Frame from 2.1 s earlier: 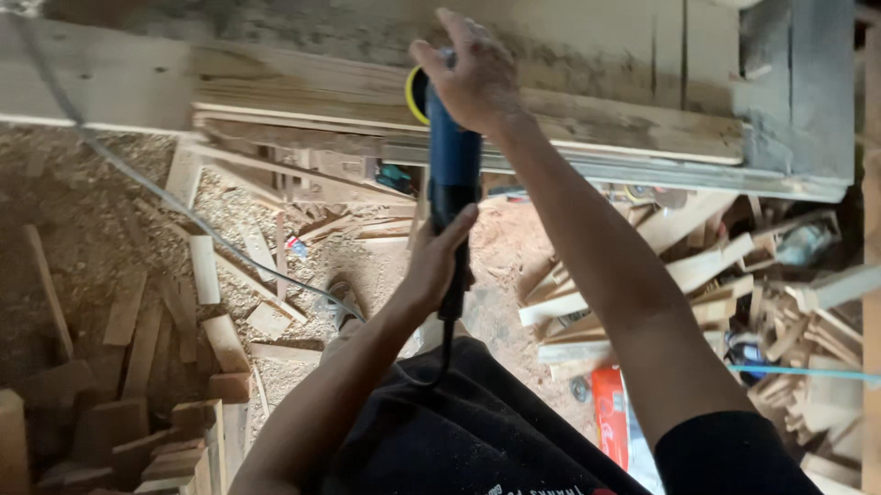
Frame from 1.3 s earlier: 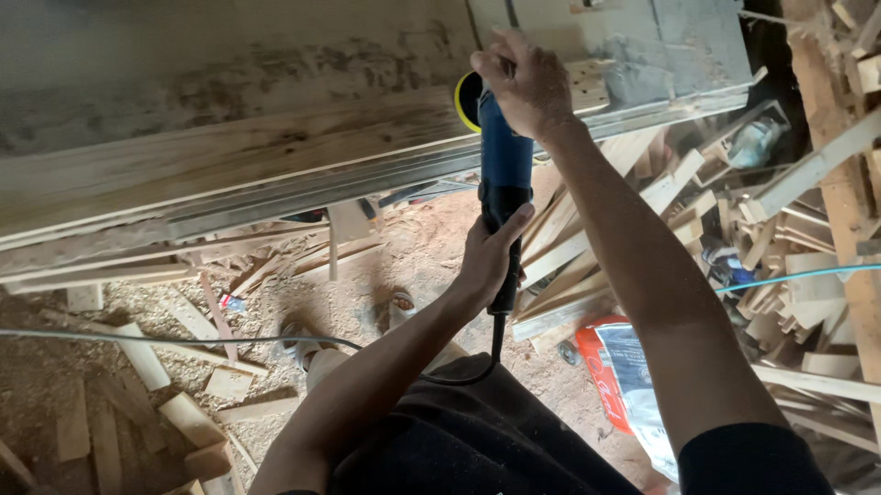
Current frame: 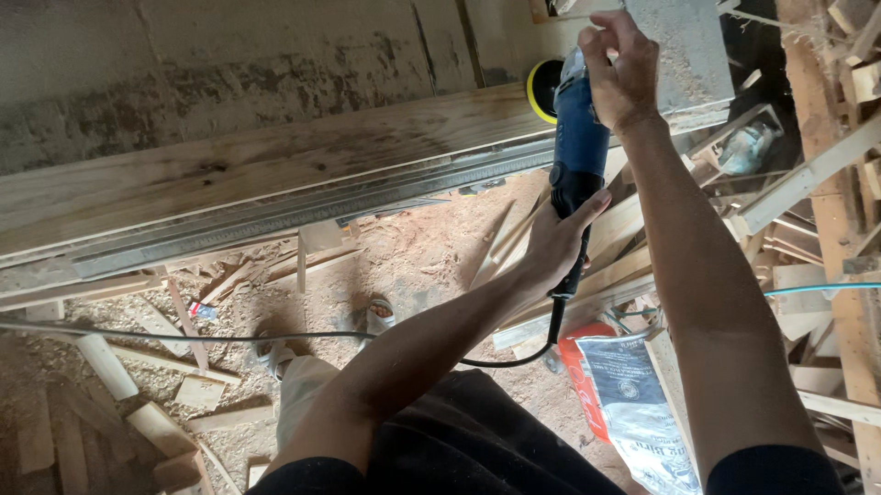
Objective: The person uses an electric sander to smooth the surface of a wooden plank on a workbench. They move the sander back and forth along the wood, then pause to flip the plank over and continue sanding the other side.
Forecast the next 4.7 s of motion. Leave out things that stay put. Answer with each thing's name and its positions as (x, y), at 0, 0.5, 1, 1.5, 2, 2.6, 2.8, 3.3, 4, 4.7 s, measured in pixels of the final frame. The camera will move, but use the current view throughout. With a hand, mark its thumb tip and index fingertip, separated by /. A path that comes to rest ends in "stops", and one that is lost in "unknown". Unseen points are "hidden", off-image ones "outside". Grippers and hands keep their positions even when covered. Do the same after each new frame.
blue electric sander with yellow disc: (578, 158) (466, 180) (201, 239) outside outside (298, 213) (366, 195) (501, 167) (585, 181) (377, 214)
left hand: (608, 194)/(594, 210) (494, 219)/(489, 233) (235, 289)/(256, 302) outside/(38, 342) outside (307, 269)/(315, 291) (379, 246)/(378, 271) (521, 214)/(504, 233) (613, 225)/(593, 239) (415, 258)/(418, 265)
right hand: (584, 32)/(589, 17) (431, 42)/(434, 15) (71, 105)/(96, 52) outside outside (229, 73)/(273, 32) (319, 57)/(356, 27) (488, 39)/(514, 23) (581, 70)/(592, 42) (288, 105)/(294, 36)

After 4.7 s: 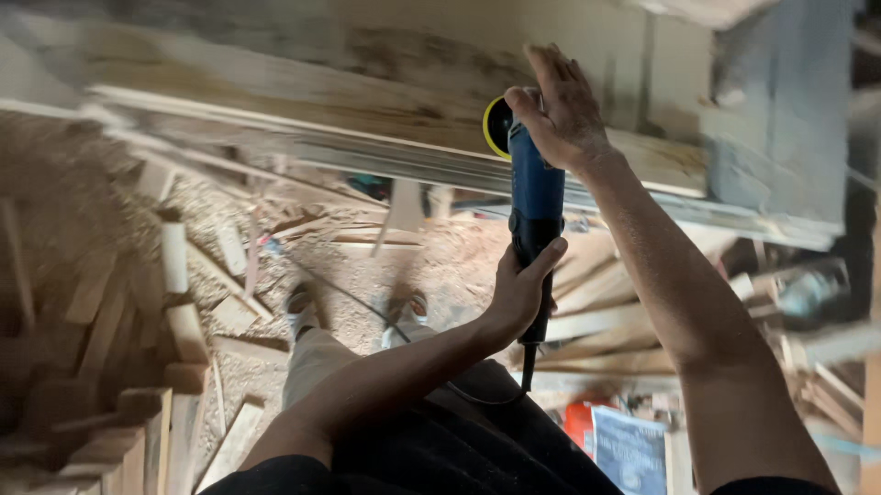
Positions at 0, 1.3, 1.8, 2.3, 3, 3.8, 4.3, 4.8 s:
blue electric sander with yellow disc: (537, 199) (183, 144) (450, 200) (599, 227) (702, 242) (709, 290) (525, 151) outside
pale wooden plank with dark grain and knot: (406, 113) (406, 113) (406, 113) (406, 113) (406, 113) (406, 113) (406, 113) (441, 120)
left hand: (562, 243)/(549, 254) (188, 184)/(202, 222) (460, 251)/(451, 266) (613, 274)/(595, 282) (713, 304)/(679, 297) (626, 345)/(610, 303) (407, 265)/(412, 251) (229, 89)/(218, 83)
right hand: (512, 91)/(529, 44) (92, 12)/outside (429, 87)/(470, 61) (600, 126)/(638, 112) (724, 155)/(745, 154) (710, 300)/(690, 265) (456, 183)/(488, 129) (433, 163)/(454, 102)

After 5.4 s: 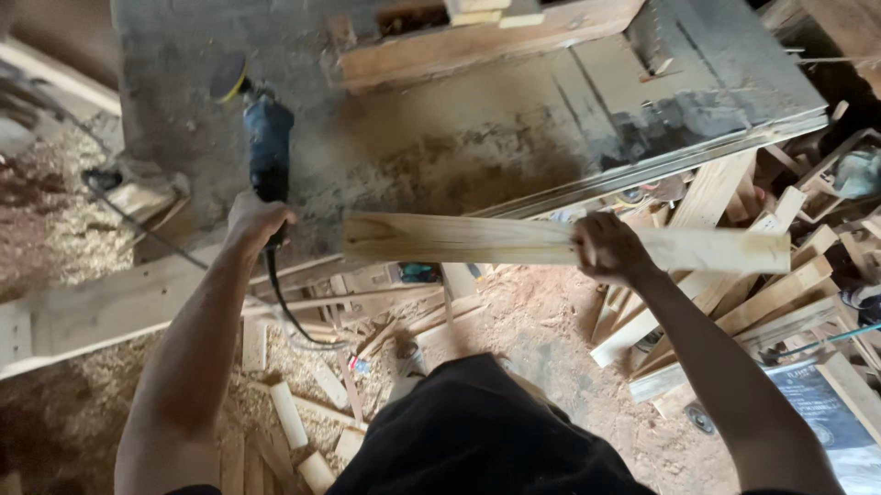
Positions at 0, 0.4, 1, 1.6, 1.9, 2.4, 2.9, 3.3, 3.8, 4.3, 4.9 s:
blue electric sander with yellow disc: (268, 148) (284, 136) (283, 140) (283, 140) (283, 140) (283, 140) (283, 140) (283, 140) (283, 140) hidden hidden
pale wooden plank with dark grain and knot: (557, 243) (553, 189) (622, 201) (603, 134) (584, 108) (568, 85) (541, 34) outside outside stops
left hand: (289, 217)/(285, 220) (290, 198)/(281, 204) (631, 247)/(622, 234) (582, 107)/(570, 98) (544, 83)/(542, 85) (549, 138)/(535, 135) (547, 205)/(536, 206) (539, 167)/(521, 169) (542, 193)/(537, 182) (655, 251)/(634, 248) (654, 345)/(620, 327)
right hand: (579, 255)/(577, 232) (598, 272)/(588, 226) (626, 95)/(587, 113) (674, 287)/(644, 232) (638, 225)/(630, 181) (595, 226)/(602, 154) (540, 130)/(560, 98) (511, 47)/(532, 25) (571, 171)/(570, 171) (661, 275)/(654, 279) (628, 372)/(626, 370)

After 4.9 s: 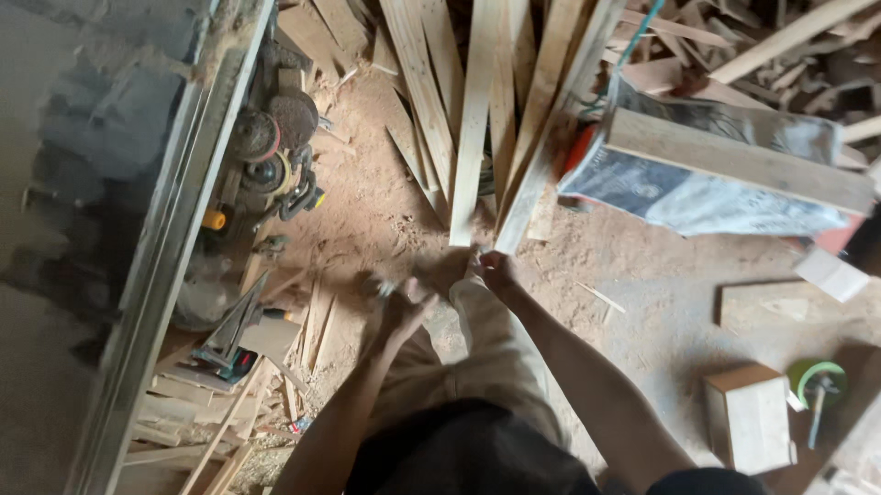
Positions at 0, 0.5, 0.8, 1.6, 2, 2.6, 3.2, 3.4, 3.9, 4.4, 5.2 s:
pale wooden plank with nail holes: (475, 117) (475, 117) (475, 117) (462, 140) (453, 121) (452, 137) (458, 127) (453, 135) (257, 209) (18, 491) (26, 467)
left hand: (445, 296)/(416, 281) (451, 204)/(445, 203) (446, 205)/(439, 204) (452, 228)/(439, 231) (442, 238)/(427, 236) (446, 224)/(439, 230) (470, 252)/(474, 261) (483, 276)/(487, 286) (306, 253)/(272, 226) (123, 392)/(144, 367) outside
right hand: (476, 266)/(477, 260) (468, 213)/(470, 211) (464, 212)/(479, 203) (456, 214)/(464, 211) (440, 212)/(442, 208) (467, 233)/(469, 233) (453, 194)/(454, 201) (451, 181)/(460, 180) (444, 197)/(443, 207) (300, 333)/(262, 285) (194, 279)/(103, 272)

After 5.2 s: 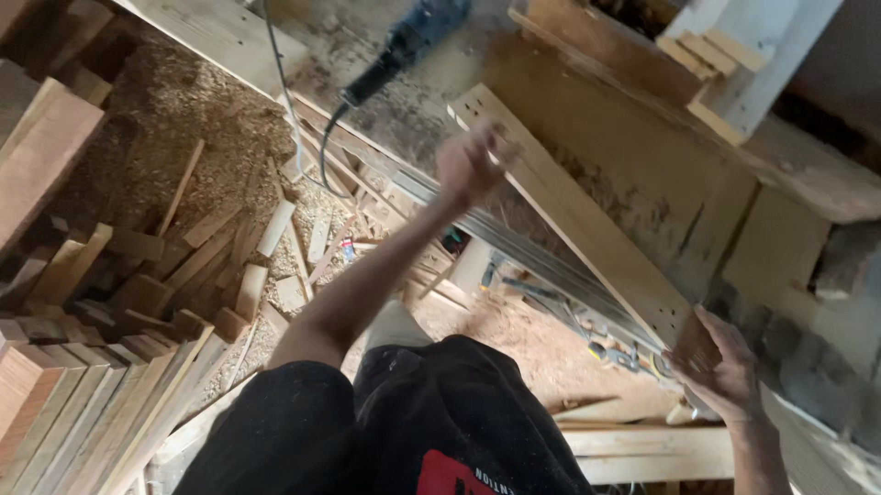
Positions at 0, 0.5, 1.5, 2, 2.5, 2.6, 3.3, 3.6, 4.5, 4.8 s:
blue electric sander with yellow disc: (417, 34) (451, 11) (444, 140) (503, 193) (638, 335) (650, 351) (583, 318) (557, 305) (501, 246) (494, 244)
pale wooden plank with nail holes: (606, 254) (628, 263) (464, 157) (491, 177) stops
left hand: (519, 144)/(501, 132) (448, 57)/(431, 21) (453, 220)/(470, 177) (484, 262)/(493, 235) (574, 392)/(564, 324) (566, 401)/(555, 346) (538, 340)/(541, 350) (523, 336)/(531, 345) (525, 334)/(520, 313) (521, 303)/(517, 317)
right hand: (670, 354)/(699, 311) (682, 342)/(696, 284) (575, 247)/(581, 225) (504, 237)/(547, 221) (640, 338)/(628, 300) (655, 338)/(636, 313) (601, 274)/(614, 283) (578, 256)/(593, 263) (541, 162)/(560, 162) (542, 164)/(555, 162)

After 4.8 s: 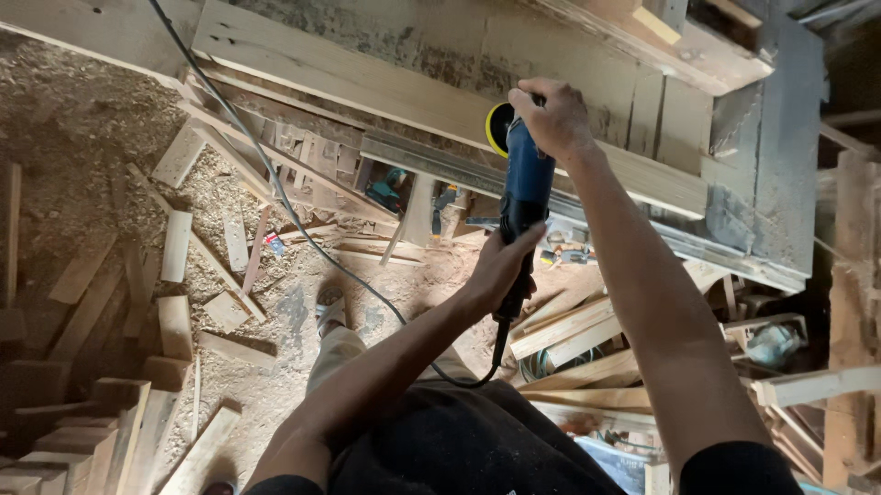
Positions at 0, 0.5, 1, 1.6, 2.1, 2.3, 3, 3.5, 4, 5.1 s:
blue electric sander with yellow disc: (527, 182) (403, 130) (249, 89) (429, 164) (575, 205) (606, 214) (677, 234) (702, 251) (618, 219) (311, 117)
left hand: (546, 231)/(536, 246) (414, 173)/(416, 186) (246, 127)/(289, 148) (429, 198)/(430, 226) (584, 239)/(569, 257) (617, 245)/(599, 263) (691, 265)/(670, 277) (719, 279)/(693, 293) (634, 256)/(618, 271) (319, 161)/(333, 184)
right hand: (512, 94)/(515, 89) (368, 30)/(397, 52) outside (408, 54)/(433, 35) (580, 111)/(609, 95) (614, 122)/(640, 109) (694, 150)/(711, 140) (719, 166)/(726, 157) (612, 126)/(626, 99) outside

